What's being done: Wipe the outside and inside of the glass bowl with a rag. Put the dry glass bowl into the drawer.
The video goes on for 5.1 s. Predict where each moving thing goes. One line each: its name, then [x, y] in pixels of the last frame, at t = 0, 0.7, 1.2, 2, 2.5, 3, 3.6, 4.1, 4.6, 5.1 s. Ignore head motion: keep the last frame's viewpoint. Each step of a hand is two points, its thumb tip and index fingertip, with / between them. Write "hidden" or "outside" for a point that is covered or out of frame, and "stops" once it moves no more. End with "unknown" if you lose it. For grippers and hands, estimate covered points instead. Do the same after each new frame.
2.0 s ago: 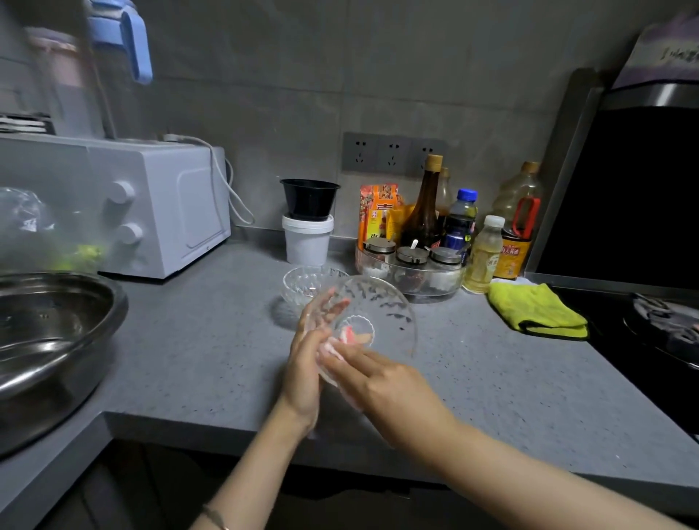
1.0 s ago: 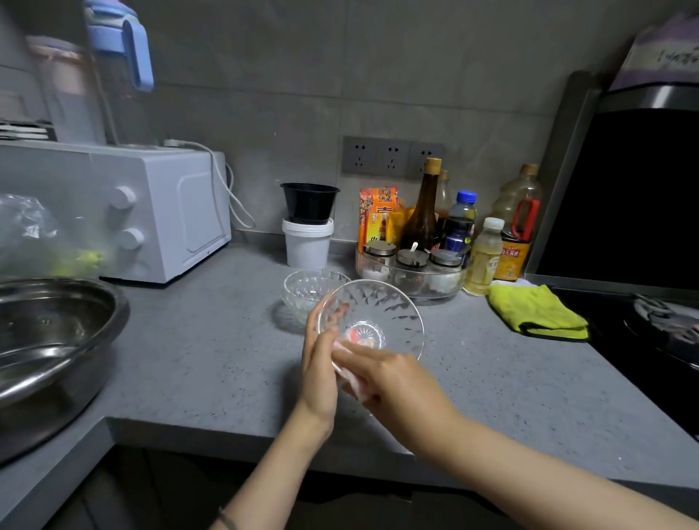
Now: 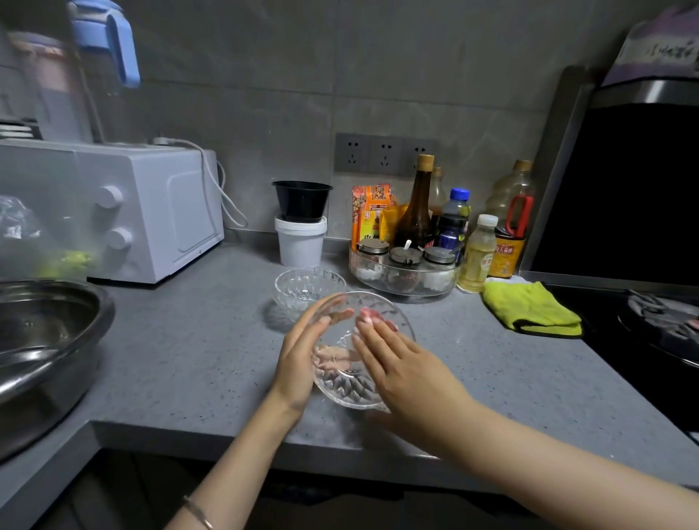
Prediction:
clear patterned glass bowl: [362, 350] [359, 349] [383, 358] [372, 313] [370, 318] [370, 332] [377, 359] [544, 426] outside outside
pink and white striped rag: [374, 322] [343, 366] [411, 330] [376, 324] [368, 324] [359, 325] [442, 380] [513, 416] [513, 416] hidden
left hand: [332, 314]/[350, 296] [322, 324]/[341, 301] [348, 325]/[367, 314] [331, 281]/[360, 300] [327, 289]/[358, 305] [344, 294]/[373, 305] [344, 313]/[350, 340] [506, 355]/[509, 369] outside outside
right hand: [370, 417]/[361, 352] [335, 405]/[325, 386] [395, 321]/[381, 318] [353, 349]/[353, 299] [349, 344]/[342, 296] [347, 337]/[340, 292] [439, 362]/[447, 390] [584, 386]/[520, 363] outside outside

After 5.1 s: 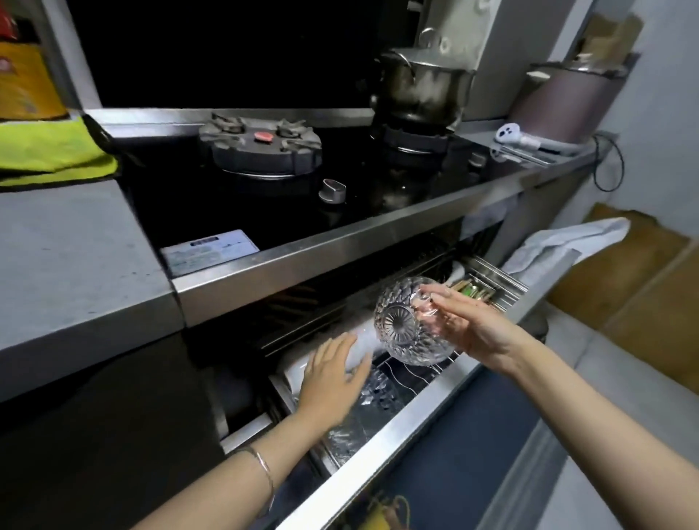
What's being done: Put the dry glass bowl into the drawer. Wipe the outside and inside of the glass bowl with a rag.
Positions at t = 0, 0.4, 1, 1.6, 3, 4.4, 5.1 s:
clear patterned glass bowl: [415, 321] [412, 341] [402, 370] [393, 378] [377, 406] hidden hidden
left hand: [366, 353]/[357, 329] [365, 381]/[351, 349] [365, 379]/[352, 355] [364, 382]/[352, 359] [328, 306]/[342, 282] unknown
right hand: [428, 300]/[417, 290] [407, 321]/[401, 321] [380, 351]/[394, 362] [375, 356]/[384, 369] [355, 295]/[357, 262] outside unknown

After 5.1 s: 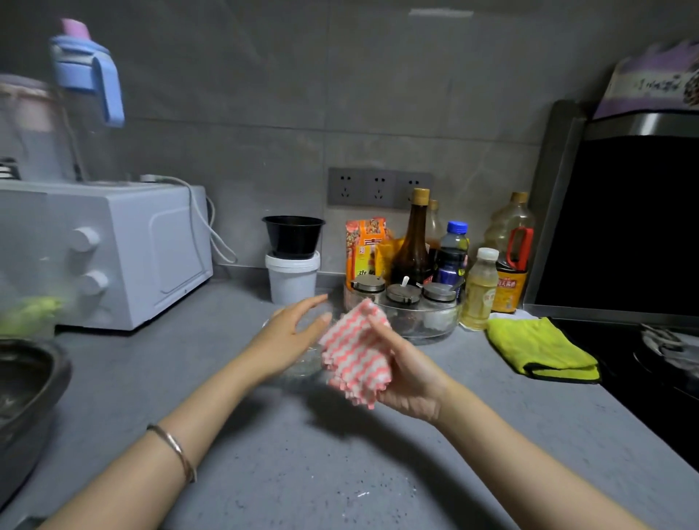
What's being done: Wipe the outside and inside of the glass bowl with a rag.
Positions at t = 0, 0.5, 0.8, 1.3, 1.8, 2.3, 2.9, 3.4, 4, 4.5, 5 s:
clear patterned glass bowl: [299, 345] [302, 336] [310, 303] [359, 354] [357, 380] [356, 375] [373, 383] [358, 381] [373, 363] [353, 364] [370, 362]
pink and white striped rag: [357, 353] [379, 351] [400, 344] [427, 326] [378, 339] [370, 335] [406, 340] [355, 361] [422, 346] [386, 341] [409, 333]
left hand: [336, 315]/[332, 299] [321, 347]/[319, 346] [313, 301]/[323, 305] [329, 310]/[342, 345] [322, 317]/[352, 355] [323, 312]/[342, 353] [341, 308]/[344, 366] [327, 309]/[352, 342] [314, 302]/[340, 341] [311, 301]/[328, 332] [317, 307]/[337, 341]
right hand: [364, 322]/[340, 344] [387, 318]/[367, 338] [411, 310]/[384, 328] [416, 292]/[394, 291] [368, 326]/[353, 299] [370, 321]/[348, 304] [399, 302]/[399, 354] [342, 357]/[337, 309] [409, 301]/[383, 334] [389, 341]/[376, 299] [415, 304]/[389, 303]

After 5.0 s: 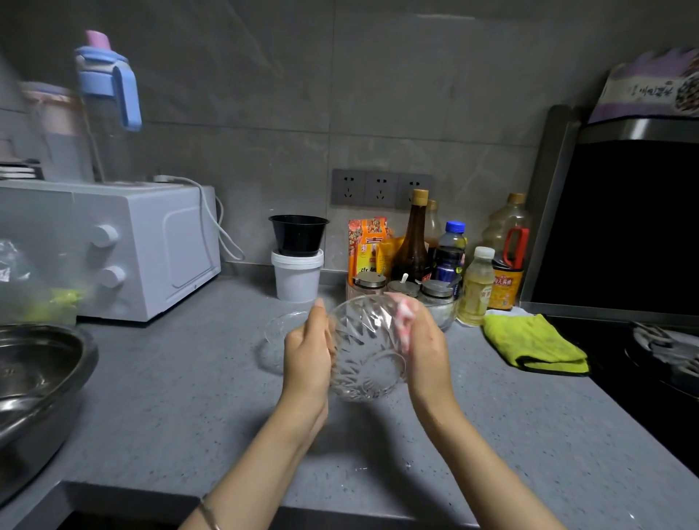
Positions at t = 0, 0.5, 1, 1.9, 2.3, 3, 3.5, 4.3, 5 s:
clear patterned glass bowl: [368, 348] [369, 366] [358, 365] [373, 369] [358, 359] [375, 356] [360, 357] [380, 353] [366, 365]
pink and white striped rag: [403, 321] [402, 330] [363, 354] [399, 332] [360, 357] [419, 329] [387, 352] [434, 344] [365, 366]
left hand: [320, 298]/[338, 329] [355, 294]/[355, 348] [342, 300]/[361, 328] [356, 298]/[349, 353] [330, 303]/[344, 320] [328, 294]/[354, 327] [328, 296]/[338, 322] [331, 300]/[355, 324] [338, 304]/[357, 330]
right hand: [410, 296]/[385, 294] [395, 294]/[385, 334] [352, 348]/[351, 299] [399, 294]/[399, 346] [352, 343]/[354, 295] [408, 292]/[398, 329] [392, 348]/[385, 304] [415, 303]/[400, 328] [351, 362]/[354, 305]

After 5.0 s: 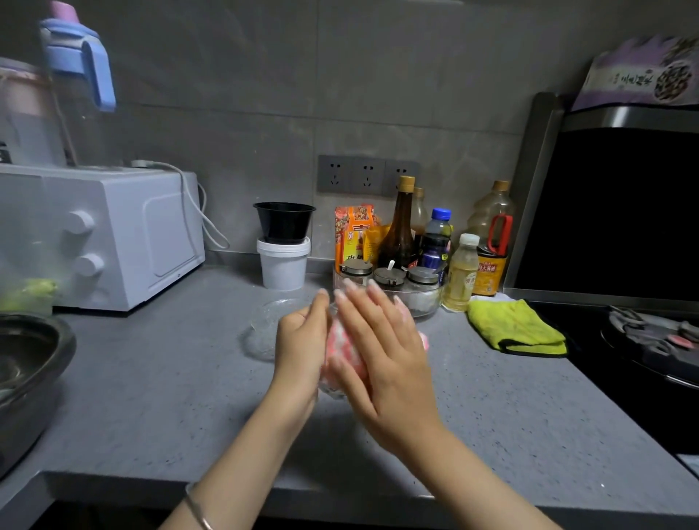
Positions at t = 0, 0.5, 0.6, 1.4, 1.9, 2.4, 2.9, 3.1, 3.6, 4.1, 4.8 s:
clear patterned glass bowl: [352, 350] [363, 346] [367, 347] [352, 362] [363, 335] [348, 375] [338, 368] [337, 361] [351, 359] [355, 370] [337, 350]
pink and white striped rag: [349, 350] [415, 337] [419, 338] [347, 363] [414, 340] [378, 376] [342, 389] [337, 390] [360, 386] [377, 375] [360, 364]
left hand: [324, 289]/[342, 315] [314, 300]/[336, 313] [316, 297]/[343, 312] [332, 298]/[352, 323] [305, 298]/[336, 303] [329, 347]/[362, 352] [310, 357]/[331, 343] [304, 345]/[320, 331] [306, 339]/[309, 318] [323, 345]/[339, 328] [318, 353]/[322, 319]
right hand: [336, 345]/[339, 289] [405, 307]/[398, 299] [405, 302]/[390, 302] [346, 336]/[336, 295] [412, 305]/[390, 303] [379, 336]/[385, 373] [345, 402]/[324, 370] [334, 439]/[337, 379] [383, 435]/[370, 377] [393, 404]/[370, 390] [359, 391]/[343, 383]

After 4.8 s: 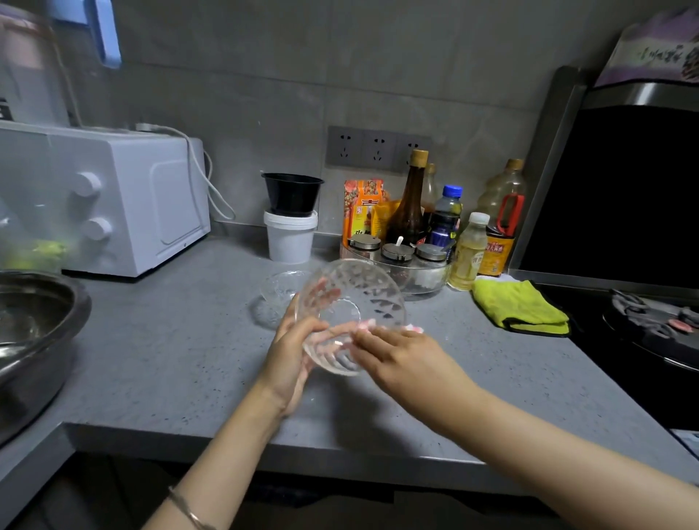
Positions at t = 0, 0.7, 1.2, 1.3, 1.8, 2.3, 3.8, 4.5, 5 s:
clear patterned glass bowl: [351, 317] [352, 319] [371, 314] [367, 317] [370, 314] [374, 317] [373, 349] [367, 342] [382, 358]
pink and white striped rag: [374, 331] [329, 339] [345, 344] [344, 333] [347, 338] [353, 342] [349, 338] [353, 377] [418, 330]
left hand: [332, 319]/[335, 286] [328, 315]/[336, 285] [347, 321]/[353, 277] [344, 315]/[352, 289] [352, 325]/[348, 282] [346, 332]/[352, 282] [343, 327]/[365, 301] [328, 321]/[352, 294] [354, 321]/[358, 328]
right hand: [372, 356]/[356, 349] [334, 376]/[316, 344] [343, 365]/[336, 343] [337, 362]/[325, 339] [337, 373]/[329, 348] [358, 372]/[343, 352] [378, 414]/[340, 345] [352, 385]/[334, 368] [394, 357]/[390, 336]

